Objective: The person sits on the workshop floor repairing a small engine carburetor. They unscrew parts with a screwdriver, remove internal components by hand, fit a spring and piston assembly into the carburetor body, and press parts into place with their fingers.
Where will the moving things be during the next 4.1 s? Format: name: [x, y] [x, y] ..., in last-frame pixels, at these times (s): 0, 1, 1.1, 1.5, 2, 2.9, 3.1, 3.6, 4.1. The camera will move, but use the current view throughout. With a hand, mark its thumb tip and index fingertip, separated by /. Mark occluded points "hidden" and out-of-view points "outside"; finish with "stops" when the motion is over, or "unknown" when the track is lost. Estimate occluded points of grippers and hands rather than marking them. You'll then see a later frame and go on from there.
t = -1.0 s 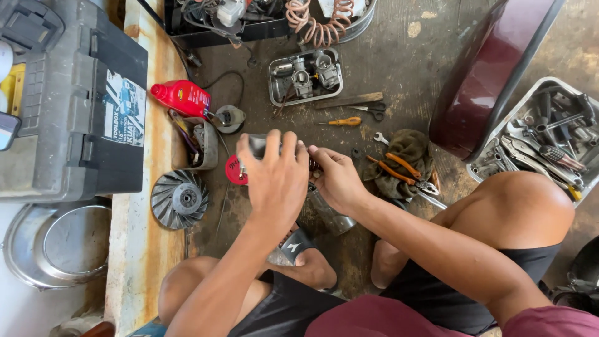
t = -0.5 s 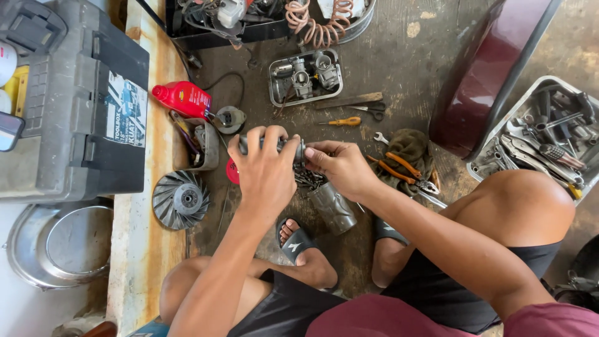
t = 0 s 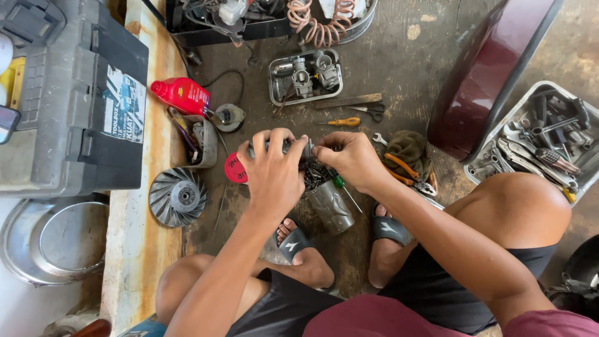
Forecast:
grey metal carburetor body: [277, 150] [291, 151] [292, 149] [297, 153] [305, 172] [316, 171] [315, 172] [312, 173] [313, 183]
silver throttle slide piston: hidden [318, 149] [319, 146] [324, 142] [330, 146] [334, 154] [336, 154] [330, 158] [335, 171]
thin steel coil spring: [332, 148] [344, 143] [346, 142] [352, 137] [359, 140] [348, 146] [349, 133] [346, 137] [357, 137]
left hand: [293, 169]/[303, 141] [306, 163]/[307, 137] [306, 160]/[308, 137] [305, 163]/[303, 139] [333, 171]/[321, 134] [335, 164]/[327, 145] [334, 166]/[327, 147] [337, 167]/[331, 142] [341, 180]/[339, 154]
right hand: [314, 152]/[316, 147] [324, 156]/[328, 143] [326, 154]/[331, 141] [334, 149]/[340, 137] [344, 156]/[345, 140] [347, 155]/[345, 144] [346, 149]/[348, 138] [333, 157]/[345, 145] [373, 104]/[365, 132]

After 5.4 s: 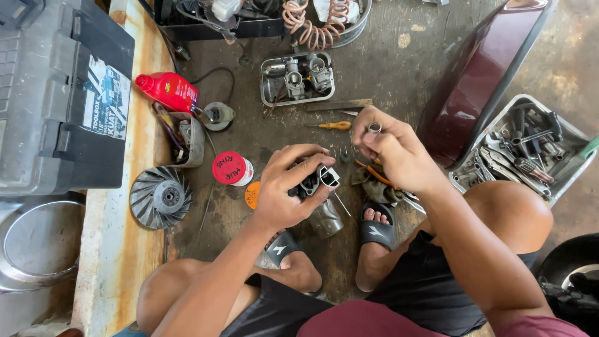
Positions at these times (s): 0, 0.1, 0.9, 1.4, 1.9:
thin steel coil spring: [374, 129] [368, 134] [386, 119] [407, 123] [396, 149]
small brass retainer nut: hidden hidden [370, 141] [361, 141] [352, 155]
left hand: [336, 183]/[335, 160] [335, 181]/[336, 158] [328, 173]/[327, 154] stops
right hand: [368, 138]/[358, 144] [364, 144]/[347, 137] [377, 141]/[376, 119] [368, 141]/[397, 133] [362, 142]/[356, 147]

